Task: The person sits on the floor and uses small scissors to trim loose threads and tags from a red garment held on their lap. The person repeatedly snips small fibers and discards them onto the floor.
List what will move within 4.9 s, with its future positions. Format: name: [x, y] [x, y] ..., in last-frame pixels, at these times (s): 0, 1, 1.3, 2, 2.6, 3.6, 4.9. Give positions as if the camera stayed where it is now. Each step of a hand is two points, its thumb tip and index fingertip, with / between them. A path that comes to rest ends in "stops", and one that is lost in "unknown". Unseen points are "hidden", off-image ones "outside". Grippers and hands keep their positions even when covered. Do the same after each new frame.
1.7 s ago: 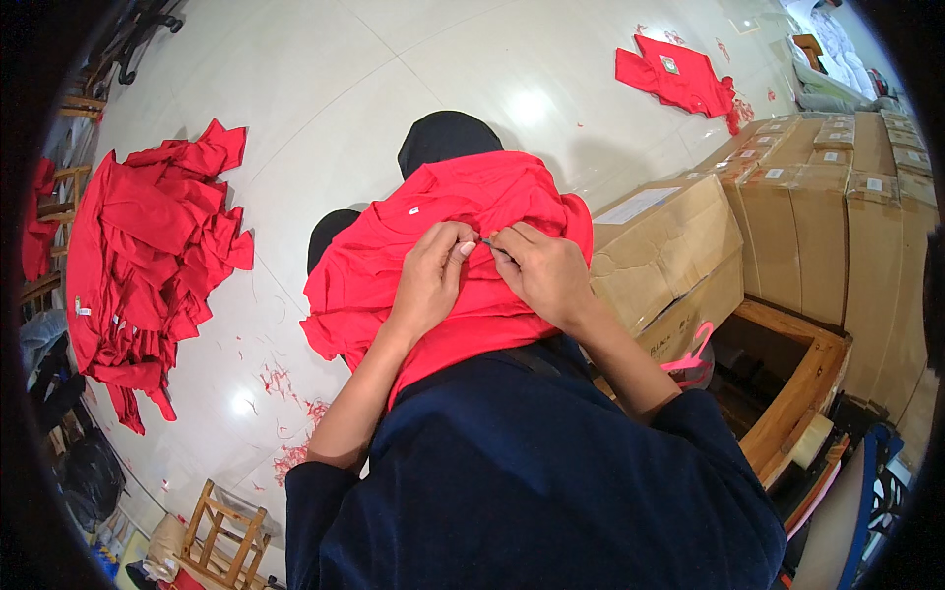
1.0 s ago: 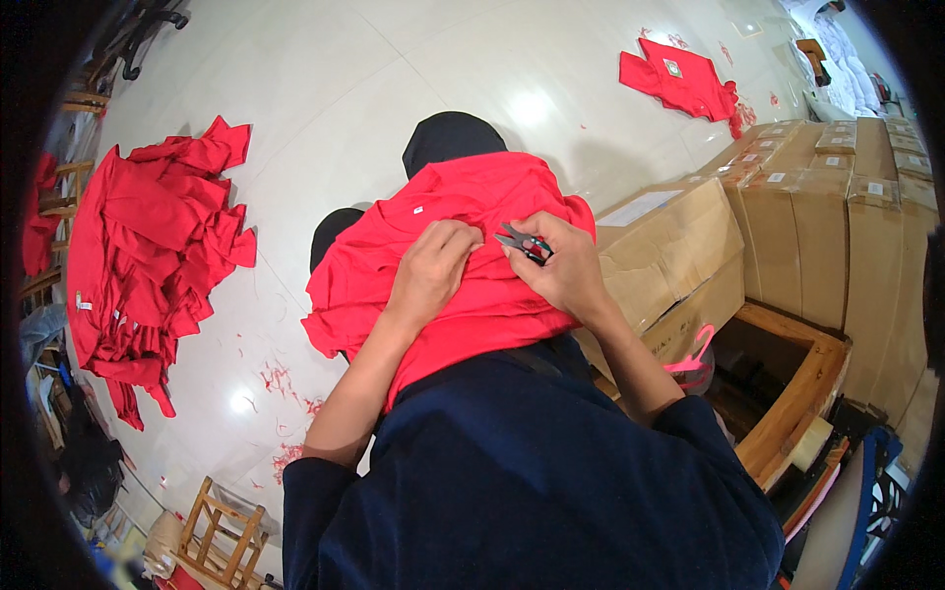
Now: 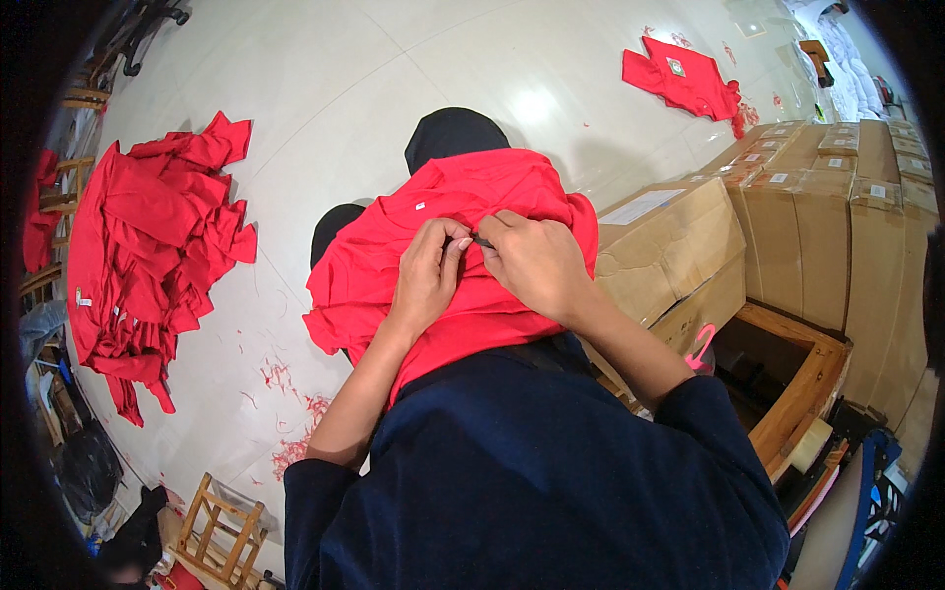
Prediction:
red T-shirt: [470, 283] [442, 277] [433, 292] [427, 289] [422, 294] [423, 292] [420, 310]
small black thread snips: [484, 242] [537, 218] [451, 238] [391, 207] [391, 200] [409, 203] [388, 256]
left hand: [465, 241]/[460, 235] [239, 360]/[237, 365] [299, 307]/[283, 291] [364, 260]/[360, 231] [358, 271]/[354, 245] [366, 257]/[361, 252] [356, 251]/[357, 255]
right hand: [491, 249]/[496, 239] [515, 222]/[522, 205] [430, 256]/[436, 223] [377, 216]/[382, 207] [379, 207]/[381, 197] [375, 210]/[378, 210] [386, 262]/[394, 249]

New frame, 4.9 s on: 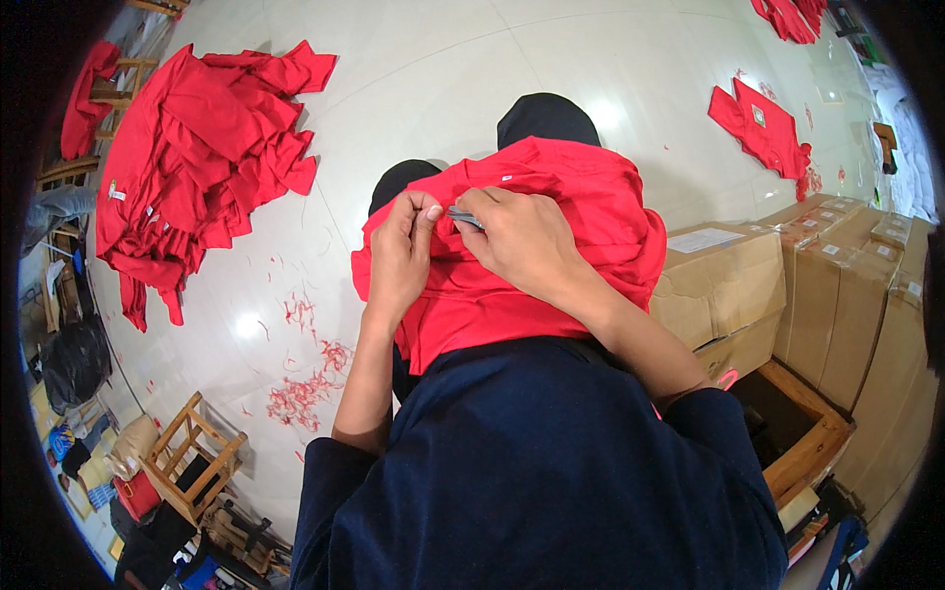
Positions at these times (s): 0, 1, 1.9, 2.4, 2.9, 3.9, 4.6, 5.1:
red T-shirt: [490, 280] [491, 286] [491, 284] [506, 253] [511, 252] [511, 253] [493, 247] [495, 240]
small black thread snips: [467, 218] [459, 225] [476, 231] [602, 186] [642, 264] [629, 295] [549, 283] [490, 293]
left hand: [432, 205]/[430, 210] [429, 210]/[429, 215] [420, 213]/[424, 218] [322, 232]/[313, 232] [358, 257]/[359, 243] [433, 283]/[427, 277] [455, 314]/[457, 297] [444, 299]/[443, 294]
right hand: [463, 224]/[474, 214] [463, 231]/[472, 222] [464, 235]/[471, 226] [579, 195]/[586, 170] [629, 250]/[640, 245] [620, 303]/[619, 280] [541, 285]/[531, 270] [489, 309]/[486, 284]

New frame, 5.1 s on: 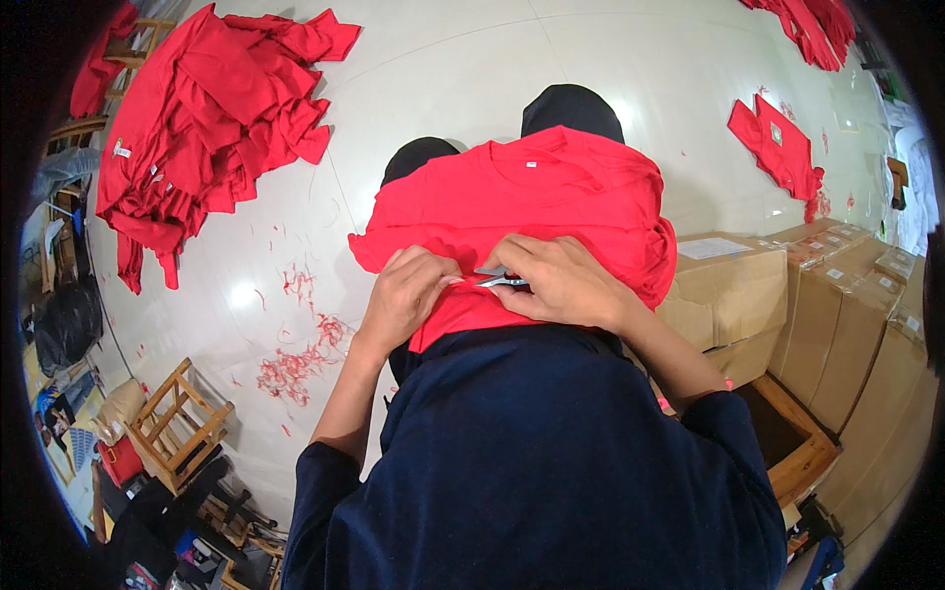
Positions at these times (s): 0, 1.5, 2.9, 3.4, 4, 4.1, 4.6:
small black thread snips: [502, 277] [490, 281] [490, 270] [479, 264] [479, 268] [479, 268] [575, 206]
left hand: [453, 280]/[453, 274] [454, 270]/[453, 269] [455, 255]/[456, 258] [466, 238]/[468, 247] [471, 238]/[467, 250] [472, 239]/[468, 251] [300, 228]/[306, 231]
right hand: [500, 294]/[499, 268] [491, 291]/[494, 276] [498, 282]/[498, 263] [500, 269]/[496, 257] [504, 276]/[502, 270] [504, 277]/[502, 271] [538, 208]/[556, 185]

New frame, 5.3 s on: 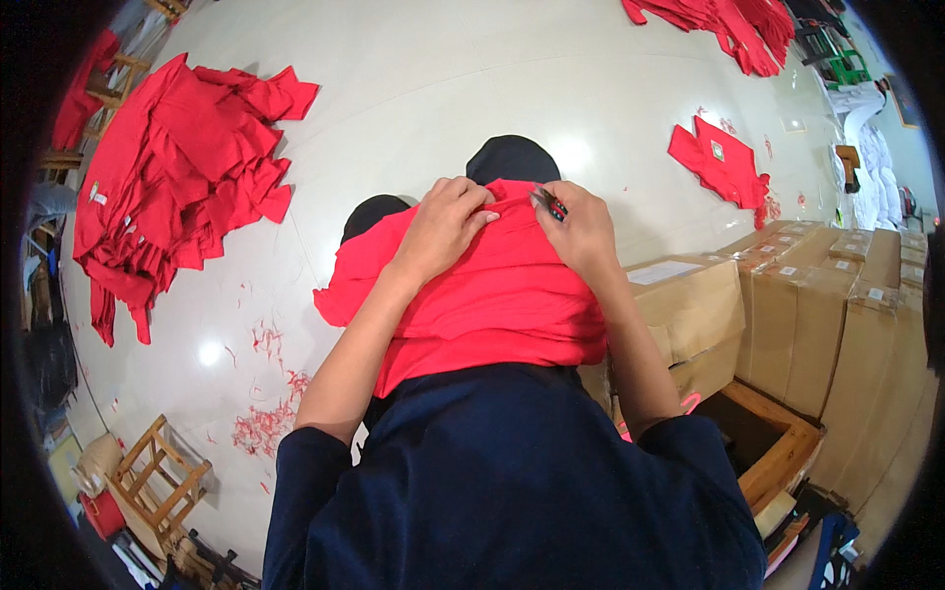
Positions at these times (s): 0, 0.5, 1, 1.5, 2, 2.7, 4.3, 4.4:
red T-shirt: [487, 283] [502, 284] stops
small black thread snips: [551, 204] [572, 200] [572, 197] [564, 206] [567, 198] [532, 229] [546, 231] [547, 231]
left hand: [490, 214]/[488, 198] [539, 219]/[538, 192] [527, 211]/[524, 211] [511, 188]/[516, 187] [530, 215]/[530, 214] [511, 196]/[503, 207] stops
right hand: [535, 204]/[543, 192] [550, 194]/[552, 183] [549, 193]/[550, 182] [539, 207]/[546, 190] [544, 196]/[548, 185] [521, 230]/[540, 220] [532, 231]/[550, 222] [531, 229]/[549, 221]

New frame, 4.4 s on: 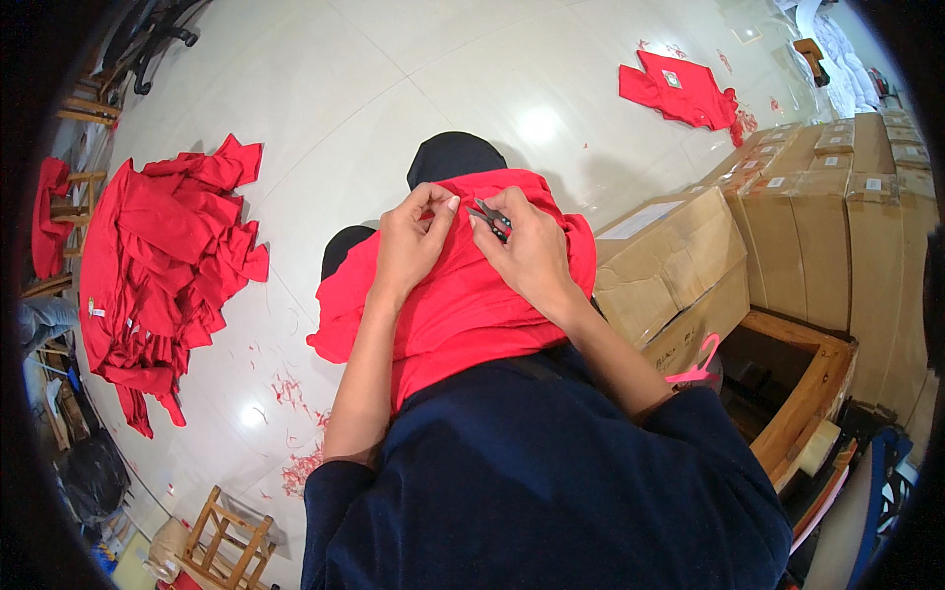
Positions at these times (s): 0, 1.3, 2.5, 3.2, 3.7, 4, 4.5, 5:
small black thread snips: [495, 220] [469, 216] [474, 215] [474, 215] [474, 214] [480, 216] [477, 214] [490, 218]
right hand: [477, 223]/[495, 208] [460, 219]/[481, 214] [462, 216]/[482, 210] [463, 216]/[483, 211] [461, 212]/[482, 208] [469, 215]/[490, 214] [467, 214]/[486, 210] [475, 221]/[502, 212]

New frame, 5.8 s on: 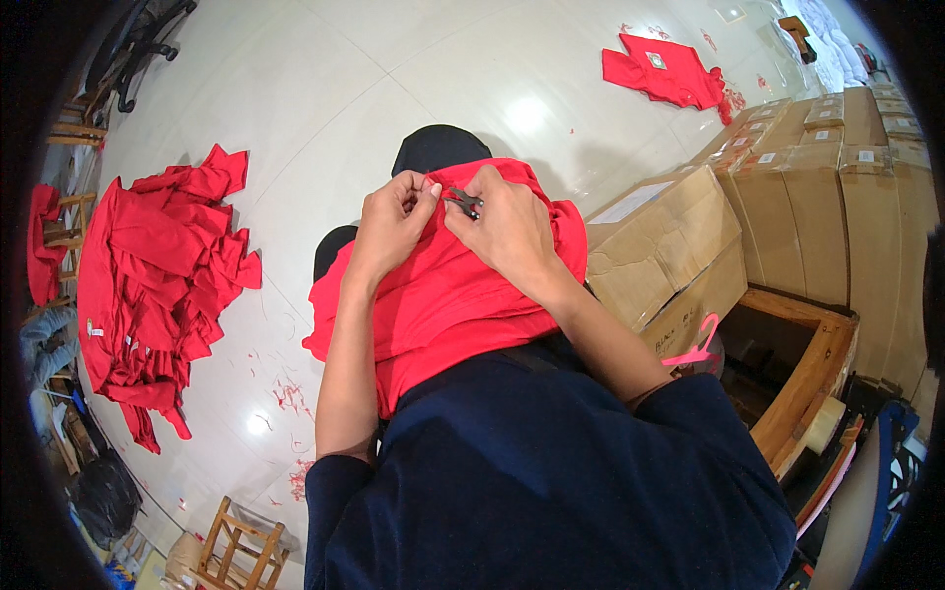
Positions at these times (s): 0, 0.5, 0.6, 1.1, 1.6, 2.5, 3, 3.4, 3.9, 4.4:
small black thread snips: [465, 202] [461, 199] [461, 200] [462, 206] [465, 205] [496, 188] [481, 180] [497, 193] [515, 189] [515, 187]
left hand: [435, 185]/[431, 198] [433, 184]/[429, 195] [433, 184]/[429, 194] [434, 191]/[428, 199] [433, 190]/[430, 199] [341, 225]/[346, 218] [307, 271]/[298, 258] [451, 212]/[448, 200] [458, 222]/[463, 198] [472, 220]/[473, 207]
right hand: [453, 206]/[478, 197] [449, 203]/[475, 195] [449, 203]/[474, 195] [449, 208]/[472, 201] [452, 205]/[474, 201] [477, 188]/[499, 186] [459, 198]/[485, 178] [485, 207]/[492, 195] [502, 203]/[495, 204] [484, 196]/[486, 185]

